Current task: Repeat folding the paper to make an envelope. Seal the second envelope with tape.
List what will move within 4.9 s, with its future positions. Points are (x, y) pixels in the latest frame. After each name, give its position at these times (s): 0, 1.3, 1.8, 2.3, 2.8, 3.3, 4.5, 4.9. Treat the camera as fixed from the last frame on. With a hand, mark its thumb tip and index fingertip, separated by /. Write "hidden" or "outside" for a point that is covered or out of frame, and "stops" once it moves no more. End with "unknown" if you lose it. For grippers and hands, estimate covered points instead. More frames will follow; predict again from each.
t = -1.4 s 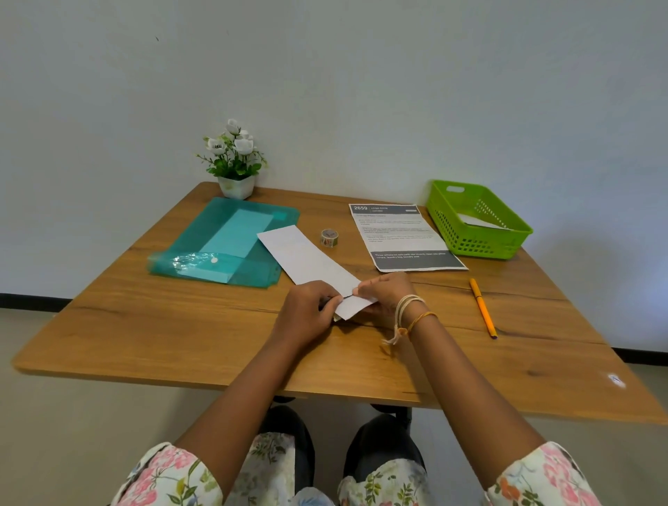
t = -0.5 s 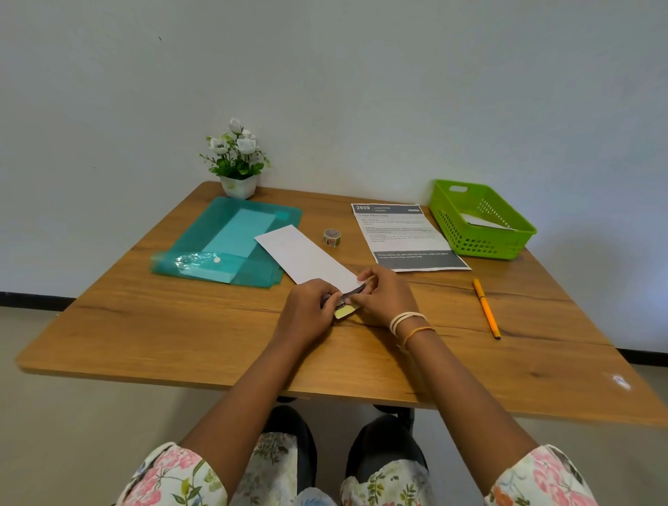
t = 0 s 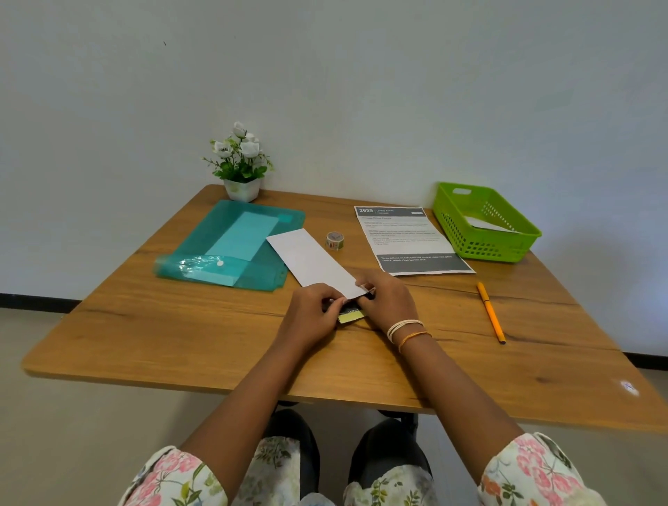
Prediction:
white envelope: (313, 264) (311, 265) (313, 268) (313, 267) (315, 266) (359, 264) (371, 297) (371, 297)
left hand: (344, 298)/(343, 292) (350, 312)/(354, 302) (346, 313)/(353, 300) (344, 315)/(356, 300) (344, 312)/(354, 298) (279, 266)/(277, 258) (318, 260)/(318, 253) (320, 261)/(317, 248)
right hand: (359, 297)/(357, 282) (359, 312)/(359, 309) (372, 304)/(370, 297) (361, 302)/(371, 301) (354, 300)/(368, 293) (434, 272)/(428, 268) (360, 264)/(354, 266) (339, 243)/(338, 238)

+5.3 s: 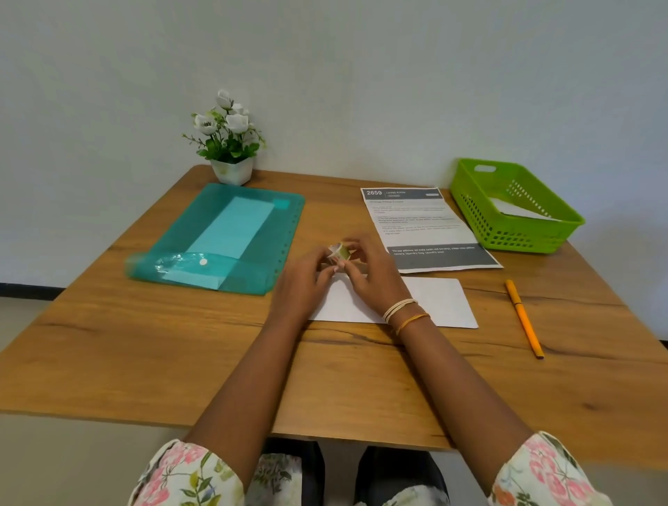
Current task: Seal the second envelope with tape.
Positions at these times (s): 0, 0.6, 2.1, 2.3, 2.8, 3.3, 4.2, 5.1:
small patterned tape roll: (338, 254) (335, 255) (324, 257) stops
small piece of patterned tape: hidden hidden (349, 260) (366, 256) (449, 284) stops
left hand: (335, 266)/(335, 256) (337, 267)/(337, 266) (326, 266)/(326, 256) (329, 267)/(325, 248) (426, 281)/(427, 275) (436, 292)/(449, 282) stops
right hand: (344, 262)/(342, 243) (345, 263)/(347, 253) (355, 258)/(357, 251) (371, 254)/(373, 248) (449, 280)/(449, 277) (451, 282)/(452, 278) (453, 283)/(446, 284) (449, 304)/(457, 280)

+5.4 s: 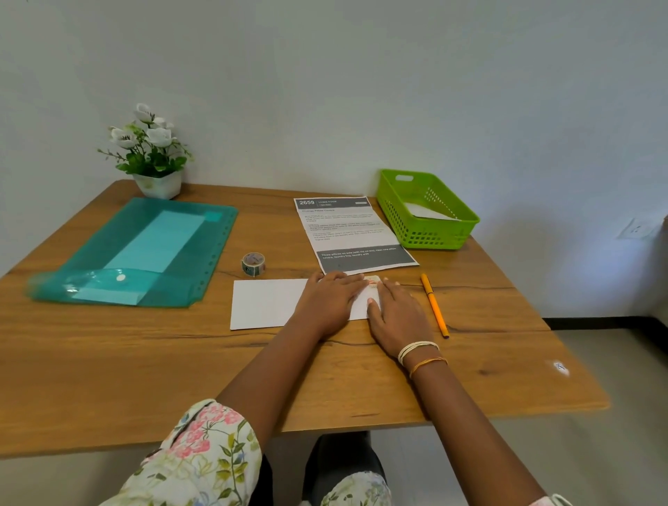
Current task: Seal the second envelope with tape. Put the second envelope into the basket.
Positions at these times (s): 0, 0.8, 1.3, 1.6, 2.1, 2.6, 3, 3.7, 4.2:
white envelope: (309, 302) (308, 303) (305, 329) (321, 333) (386, 233) (434, 202) (425, 204) (432, 211) (432, 211)
small piece of patterned tape: (373, 280) (375, 284) (356, 282) (368, 270) (354, 186) hidden hidden hidden hidden
left hand: (355, 288)/(367, 275) (357, 291)/(343, 274) (327, 327)/(296, 302) (334, 304)/(322, 304) unknown
right hand: (372, 298)/(380, 278) (368, 300)/(386, 298) (371, 296)/(371, 281) (374, 292)/(381, 277) (406, 258)/(411, 257) (453, 217)/(458, 218) (444, 205)/(450, 205) (387, 247)/(388, 234) (306, 269)/(340, 252)

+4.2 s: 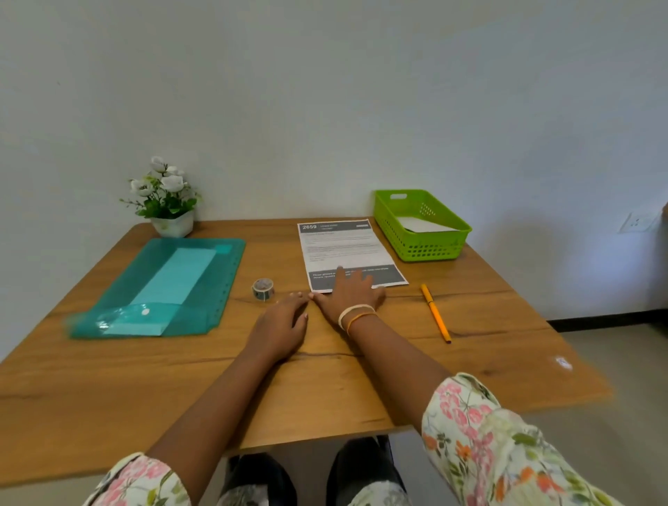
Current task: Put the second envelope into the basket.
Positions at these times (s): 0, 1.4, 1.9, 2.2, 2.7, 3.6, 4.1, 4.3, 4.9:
printed paper sheet with gray bands: (347, 252) (327, 336) (335, 334) (335, 333) (336, 334) (349, 328) (359, 329) stops
left hand: (305, 313)/(307, 293) (249, 307)/(247, 294) (279, 325)/(254, 278) (279, 325)/(255, 279) (262, 311)/(251, 287) (269, 310)/(284, 309) (293, 334)/(299, 319) (288, 330)/(291, 311) (281, 328)/(285, 309)
right hand: (312, 291)/(342, 273) (402, 317)/(393, 321) (293, 349)/(300, 322) (321, 337)/(329, 313) (353, 330)/(362, 306) (316, 316)/(310, 308) (297, 348)/(305, 321) (294, 356)/(306, 325) (288, 372)/(300, 331)

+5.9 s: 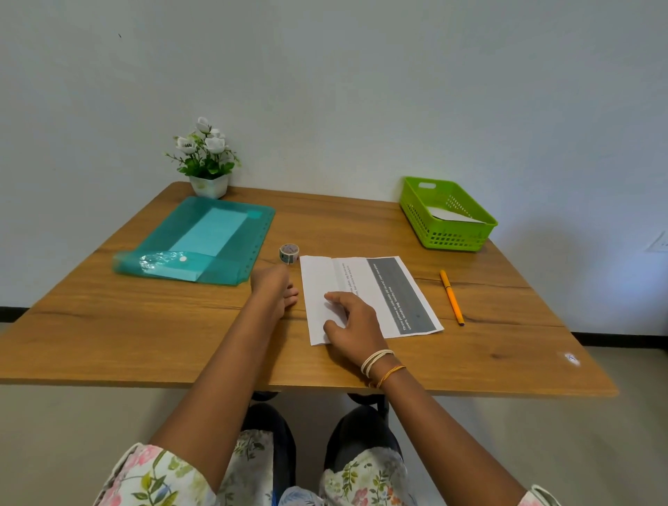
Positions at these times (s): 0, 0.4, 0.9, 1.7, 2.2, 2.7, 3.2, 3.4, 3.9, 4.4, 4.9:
printed paper sheet with gray bands: (365, 295) (367, 296) (365, 291) (367, 294) (366, 293) (367, 293) (367, 291) (370, 287) (357, 308) (352, 303) (357, 303)
left hand: (285, 276)/(287, 275) (298, 275)/(296, 274) (301, 269)/(303, 265) (346, 306)/(346, 286) (337, 303)/(340, 281) (335, 300)/(338, 279) (322, 292)/(320, 269) (330, 295)/(324, 258) (345, 300)/(350, 280) (342, 303)/(345, 280) (329, 298)/(320, 273)
right hand: (325, 319)/(327, 292) (322, 319)/(326, 293) (316, 319)/(327, 290) (355, 314)/(362, 299) (337, 323)/(357, 296) (334, 334)/(352, 304) (350, 313)/(350, 308) (375, 299)/(370, 291) (393, 314)/(388, 296) (351, 307)/(356, 286) (381, 310)/(394, 290)

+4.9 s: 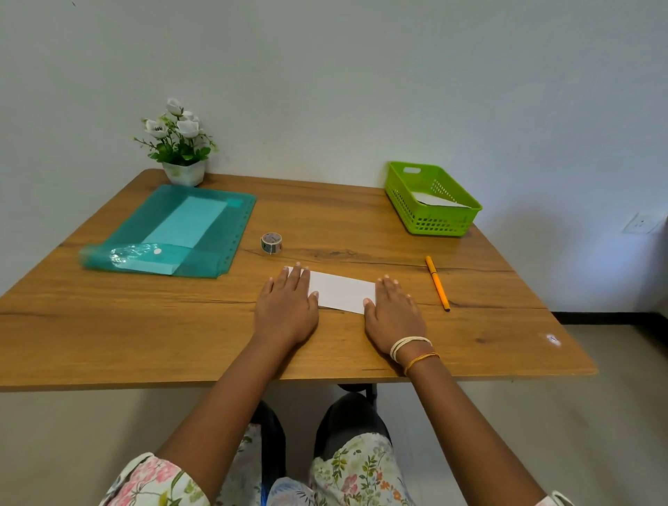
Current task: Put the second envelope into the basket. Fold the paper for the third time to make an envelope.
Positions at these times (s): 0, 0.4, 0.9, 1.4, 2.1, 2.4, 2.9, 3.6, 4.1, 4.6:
printed paper sheet with gray bands: (342, 292) (345, 285) (365, 270) (359, 268) stops
teal plastic folder: (179, 230) (179, 230) (179, 230) (173, 228) (191, 233) (214, 239) (231, 237) (230, 241) (228, 243) (233, 239)
white envelope: (181, 233) (181, 233) (181, 233) (174, 231) (193, 235) (218, 238) (234, 237) (233, 236) (230, 236) (274, 247)
left hand: (314, 288)/(304, 262) (317, 288)/(301, 260) (292, 288)/(291, 268) (217, 276)/(228, 274) (202, 279)/(206, 262) (234, 283)/(229, 267) (241, 273)/(228, 252) (216, 278)/(214, 263) (205, 267)/(209, 264) (232, 275)/(227, 268)
right hand: (367, 298)/(380, 277) (344, 292)/(356, 271) (330, 278)/(339, 257) (224, 251)/(225, 247) (248, 266)/(249, 261) (290, 256)/(283, 250) (267, 276)/(259, 254) (275, 276)/(277, 274) (261, 271)/(270, 266) (314, 253)/(304, 231)

